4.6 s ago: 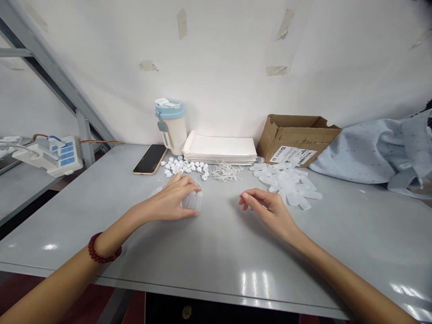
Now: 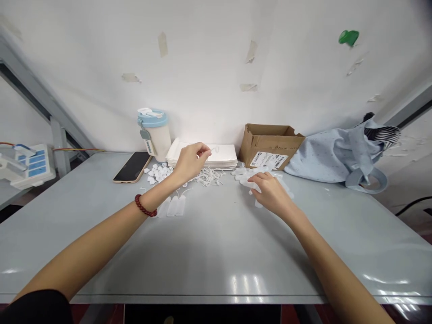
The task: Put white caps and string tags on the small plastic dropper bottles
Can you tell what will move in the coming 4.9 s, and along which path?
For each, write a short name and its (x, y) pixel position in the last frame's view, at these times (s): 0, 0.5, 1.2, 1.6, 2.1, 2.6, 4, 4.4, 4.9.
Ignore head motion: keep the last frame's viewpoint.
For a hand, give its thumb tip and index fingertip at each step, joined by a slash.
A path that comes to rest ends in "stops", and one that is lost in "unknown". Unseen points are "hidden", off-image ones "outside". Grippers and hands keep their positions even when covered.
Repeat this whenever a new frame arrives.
small translucent plastic bottle: hidden (241, 184) (218, 195) (218, 195) (214, 198) (212, 204) (197, 209) (187, 204) (186, 204)
white string tag: (214, 149) (203, 187) (204, 188) (204, 188) (203, 194) (201, 195) hidden hidden hidden
left hand: (209, 153)/(210, 157) (199, 191)/(201, 195) (197, 192)/(200, 195) (196, 191)/(200, 195) (207, 198)/(210, 196) (213, 201)/(214, 202) (200, 218)/(203, 203) (190, 215)/(190, 201) (188, 215)/(189, 200)
right hand: (254, 189)/(247, 184) (244, 187)/(241, 182) (225, 199)/(224, 192) (225, 199)/(224, 193) (221, 204)/(220, 196) (217, 213)/(211, 197) (203, 232)/(198, 205) (202, 233)/(198, 207) (203, 232)/(198, 209)

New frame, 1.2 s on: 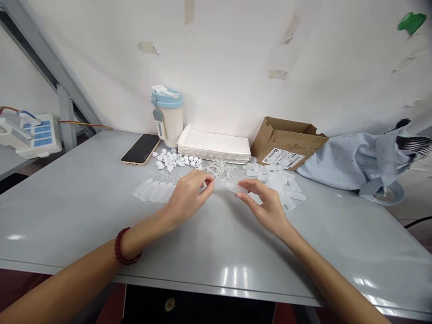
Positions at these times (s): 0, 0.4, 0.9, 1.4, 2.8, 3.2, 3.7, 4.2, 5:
small translucent plastic bottle: (236, 188) (236, 189) (232, 192) (231, 197) (211, 201) (199, 194) stops
left hand: (210, 183)/(213, 186) (210, 182)/(213, 186) (221, 190)/(224, 189) (229, 194)/(227, 195) (210, 210)/(214, 194) (199, 205)/(199, 191) (198, 205)/(199, 190) (197, 207)/(198, 191) (206, 176)/(204, 178)
right hand: (239, 193)/(238, 186) (239, 194)/(238, 187) (235, 198)/(234, 190) (231, 206)/(226, 190) (214, 224)/(210, 196) (213, 225)/(209, 198) (214, 224)/(209, 200) (214, 224)/(208, 200) (240, 193)/(235, 180)

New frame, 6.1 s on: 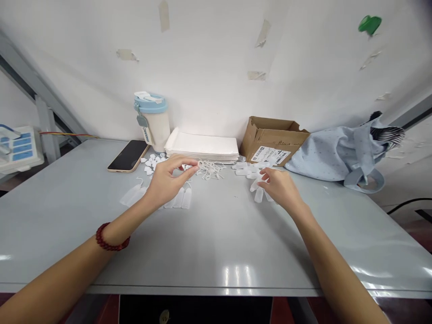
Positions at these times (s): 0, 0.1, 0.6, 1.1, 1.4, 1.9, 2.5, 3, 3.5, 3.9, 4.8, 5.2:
small translucent plastic bottle: hidden hidden (244, 183) (221, 200) (221, 200) (223, 198) (221, 199) (215, 206) (194, 197) stops
white string tag: (200, 166) (201, 169) (205, 180) (213, 195) (214, 194) (209, 196) (220, 178) (215, 185) hidden hidden hidden hidden
left hand: (198, 167)/(199, 168) (200, 171)/(200, 172) (206, 181)/(204, 187) (216, 198)/(212, 205) (219, 196)/(215, 198) (220, 200)/(222, 199) (223, 209)/(224, 189) (215, 214)/(219, 198) (194, 209)/(197, 193) (194, 209)/(196, 193) (196, 210)/(197, 190) (199, 177)/(199, 179)
right hand: (262, 182)/(259, 175) (262, 185)/(259, 176) (241, 185)/(238, 175) (223, 205)/(217, 194) (223, 205)/(215, 195) (224, 202)/(212, 194) (223, 196)/(220, 190) (215, 201)/(211, 197) (211, 208)/(211, 197) (213, 207)/(212, 197) (217, 201)/(216, 193) (243, 181)/(242, 175)

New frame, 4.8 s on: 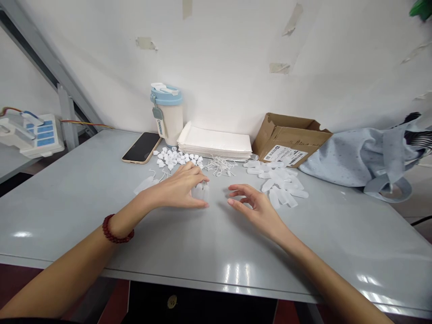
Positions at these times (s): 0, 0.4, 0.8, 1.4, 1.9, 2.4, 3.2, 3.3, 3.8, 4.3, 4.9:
small translucent plastic bottle: hidden hidden hidden hidden (262, 193) (258, 191) (236, 195) (236, 195) (238, 194) (238, 193) (237, 188)
white string tag: hidden hidden hidden (215, 159) (215, 150) (211, 154) (229, 186) (229, 185) (233, 185) (228, 186) (233, 174)
left hand: (208, 205)/(208, 185) (212, 172)/(210, 174) (216, 172)/(216, 179) (214, 158)/(212, 161) (215, 152)/(212, 154) (212, 153)/(210, 157) (231, 188)/(230, 193) (232, 186)/(230, 193) (236, 189)/(233, 187) (237, 190)/(234, 191) (231, 190)/(234, 188)
right hand: (230, 198)/(228, 190) (257, 180)/(255, 173) (270, 189)/(272, 191) (277, 199)/(279, 203) (262, 194)/(266, 205) (258, 192)/(258, 198) (237, 201)/(234, 195) (237, 201)/(234, 195) (239, 199)/(236, 191) (237, 198)/(235, 187) (238, 196)/(239, 188)

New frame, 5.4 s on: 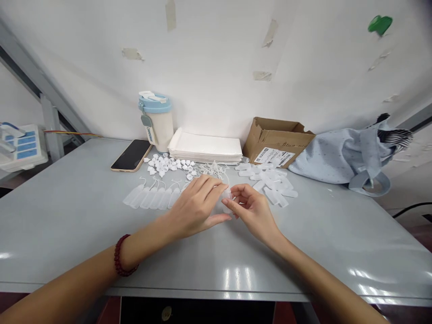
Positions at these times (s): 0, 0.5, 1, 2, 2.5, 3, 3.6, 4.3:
small translucent plastic bottle: (227, 202) (212, 202) (205, 200) stops
small translucent plastic bottle: hidden hidden hidden hidden hidden hidden (253, 186) (243, 184)
white string tag: (226, 181) hidden hidden hidden hidden (203, 185) stops
white string tag: hidden hidden hidden hidden hidden hidden (205, 165) (204, 153)
left hand: (230, 214)/(227, 192) (214, 214)/(215, 196) (207, 211)/(208, 195) (206, 210)/(206, 195) (206, 216)/(208, 192) (199, 174)/(197, 178) (204, 165)/(203, 170) (203, 154)/(199, 152)
right hand: (224, 199)/(229, 194) (214, 215)/(214, 199) (206, 231)/(206, 196) (204, 233)/(203, 199) (205, 232)/(205, 199) (234, 194)/(230, 183) (264, 189)/(248, 187) (243, 187)/(238, 182)

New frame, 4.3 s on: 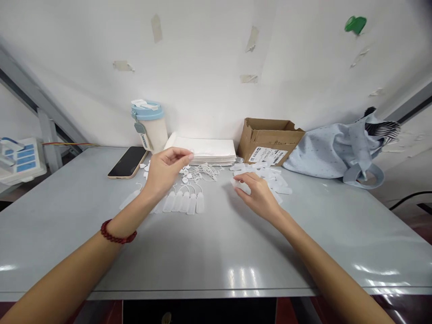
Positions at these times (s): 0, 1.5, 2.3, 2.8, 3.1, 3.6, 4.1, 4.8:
small translucent plastic bottle: (236, 184) (222, 193) (224, 194) (223, 196) (221, 197) (223, 193) (220, 198) (208, 201)
white string tag: (195, 156) (222, 179) (220, 178) (219, 176) (218, 173) (220, 173) (217, 178) hidden
left hand: (195, 157)/(191, 155) (215, 190)/(219, 192) (222, 207)/(225, 190) (221, 205)/(226, 190) (219, 203)/(225, 186) (224, 204)/(225, 188) (219, 205)/(220, 190) (212, 212)/(210, 194)
right hand: (237, 187)/(232, 182) (223, 198)/(220, 189) (222, 198)/(227, 194) (219, 198)/(225, 192) (224, 192)/(213, 192) (221, 193)/(221, 185) (216, 198)/(219, 193) (207, 216)/(208, 195)

